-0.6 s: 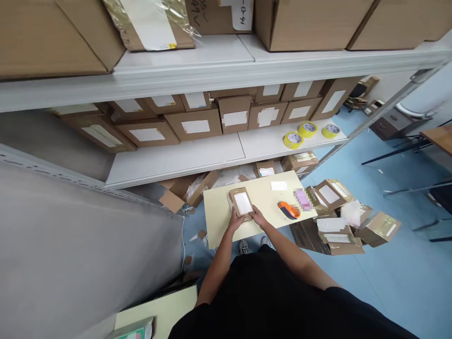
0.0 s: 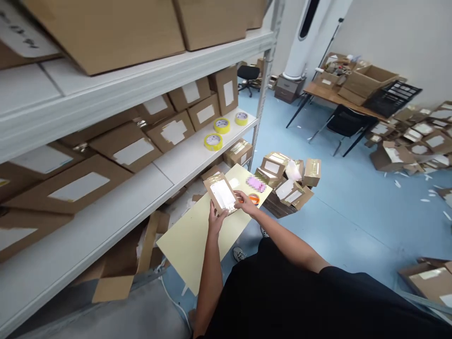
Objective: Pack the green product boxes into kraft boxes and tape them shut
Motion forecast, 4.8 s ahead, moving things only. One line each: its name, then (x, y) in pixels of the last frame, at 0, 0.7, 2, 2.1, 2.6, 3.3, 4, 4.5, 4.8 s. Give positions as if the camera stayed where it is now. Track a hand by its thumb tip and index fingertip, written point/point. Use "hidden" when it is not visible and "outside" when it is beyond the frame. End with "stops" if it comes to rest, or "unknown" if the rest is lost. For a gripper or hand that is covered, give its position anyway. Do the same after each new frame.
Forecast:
small kraft box with white labels: (222, 193) (284, 164) (295, 166) stops
orange and blue tape dispenser: (253, 200) (253, 200) (253, 200) (253, 200) (253, 200) (250, 198) (240, 198) (222, 208) (214, 212)
left hand: (227, 209)/(211, 198) (289, 170)/(279, 157) (233, 188)/(220, 182) (228, 192)/(215, 186) (218, 213)/(211, 209) (241, 226)/(237, 224) (231, 195)/(226, 192) (211, 211)/(212, 210) (197, 217)/(199, 215)
right hand: (235, 206)/(232, 192) (298, 171)/(298, 162) (243, 177)/(240, 165) (239, 180)/(236, 168) (234, 203)/(230, 193) (247, 204)/(248, 200) (247, 205)/(239, 199) (227, 216)/(220, 209) (218, 222)/(211, 213)

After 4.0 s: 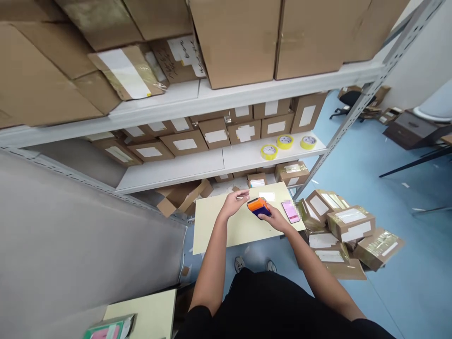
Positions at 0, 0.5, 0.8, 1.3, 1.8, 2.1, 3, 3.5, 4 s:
orange and blue tape dispenser: (258, 207) (241, 203) (235, 202) (242, 193) (240, 159) (240, 156) (243, 161) stops
left hand: (250, 198)/(250, 193) (227, 197)/(230, 197) (218, 194)/(220, 195) (216, 179)/(221, 180) (206, 191)/(198, 180) (209, 195)/(201, 186) (179, 274)/(169, 272) outside outside
right hand: (259, 215)/(257, 207) (237, 211)/(237, 203) (229, 210)/(229, 200) (238, 198)/(239, 194) (243, 161)/(242, 158) (237, 154)/(238, 148) unknown

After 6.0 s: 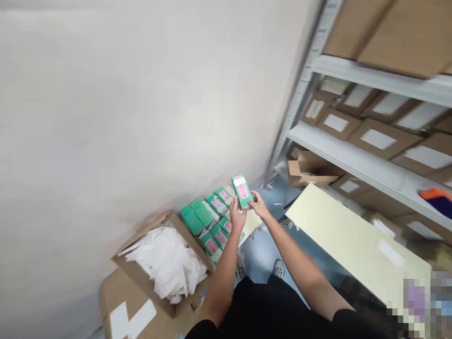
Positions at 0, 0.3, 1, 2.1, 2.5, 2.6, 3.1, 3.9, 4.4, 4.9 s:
green product box: (242, 191) (298, 194) (364, 226) (354, 216) (354, 214) (354, 215) (354, 215) (354, 215) (351, 214) (355, 214)
pink tumbler: hidden hidden hidden hidden hidden hidden hidden (354, 215) (366, 208) (435, 205)
left hand: (246, 209)/(238, 195) (296, 213)/(291, 198) (354, 235)/(359, 228) (349, 218)/(357, 215) (354, 208)/(351, 201) (353, 206)/(350, 200) (353, 216)/(355, 211) (353, 221)/(359, 211) (350, 219)/(354, 209) (354, 222)/(354, 203)
right hand: (248, 202)/(249, 193) (302, 208)/(304, 200) (370, 232)/(367, 230) (357, 222)/(359, 218) (356, 224)/(358, 218) (356, 224)/(358, 218) (360, 222)/(359, 216) (349, 218)/(354, 217) (365, 211)/(371, 206) (435, 205)/(446, 195)

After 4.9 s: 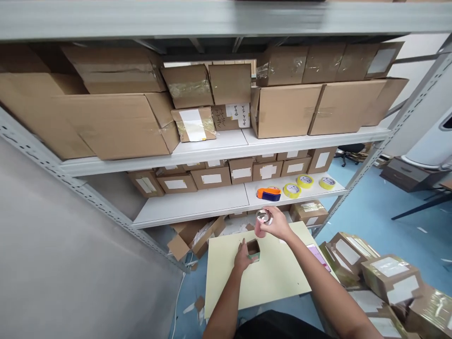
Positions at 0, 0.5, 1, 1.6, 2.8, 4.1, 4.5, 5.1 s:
pink tumbler: (262, 222) (261, 226) (255, 221) (261, 216) (259, 218) hidden (251, 243) (256, 248)
left hand: (256, 261)/(246, 238) (265, 235)/(248, 210) (259, 220)/(235, 202) (264, 211)/(239, 195) (260, 214)/(240, 199) unknown
right hand: (261, 223)/(260, 210) (262, 219)/(265, 202) (264, 238)/(261, 210) (262, 237)/(269, 206) (259, 239)/(269, 208) (262, 251)/(266, 237) (256, 246)/(256, 246) (259, 246)/(258, 248)

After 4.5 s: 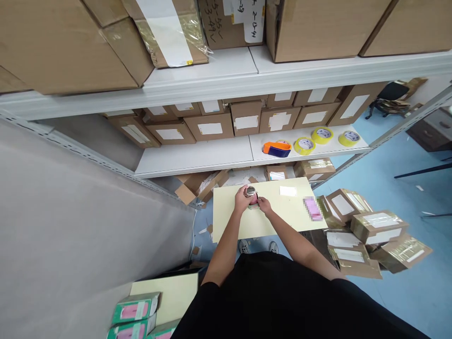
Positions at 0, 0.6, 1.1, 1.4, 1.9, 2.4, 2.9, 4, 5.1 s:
green product box: (253, 202) (255, 203) (252, 201) (253, 201) (253, 200) (253, 202) (253, 200) (217, 193) (219, 196)
left hand: (254, 196)/(248, 183) (256, 206)/(258, 192) (247, 199)/(245, 196) (254, 202)/(251, 195) (252, 205)/(250, 196) (251, 206)/(251, 198) (251, 202)/(249, 198) (218, 191)/(213, 185) (235, 200)/(230, 187)
right hand: (256, 198)/(256, 198) (259, 198)/(257, 199) (258, 198)/(258, 201) (256, 201)/(257, 202) (259, 203)/(260, 199) (258, 203)/(259, 200) (257, 203)/(257, 202) (238, 200)/(241, 195) (272, 154)/(272, 147)

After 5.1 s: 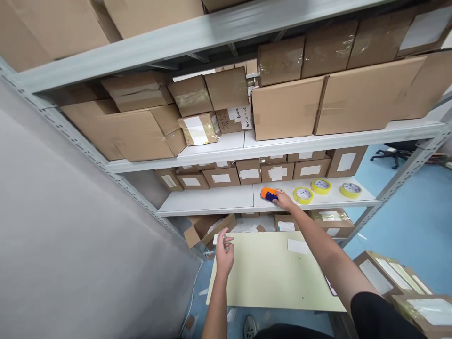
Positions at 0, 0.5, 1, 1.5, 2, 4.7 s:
orange and blue tape dispenser: (270, 195) (262, 225) (304, 274) (320, 282) (320, 282) hidden
left hand: (230, 244)/(227, 230) (238, 254)/(232, 237) (247, 276)/(243, 258) (261, 292)/(256, 273) outside unknown
right hand: (273, 201)/(273, 195) (266, 237)/(263, 231) (307, 281)/(303, 275) (297, 277)/(295, 265) (245, 336)/(237, 306) unknown

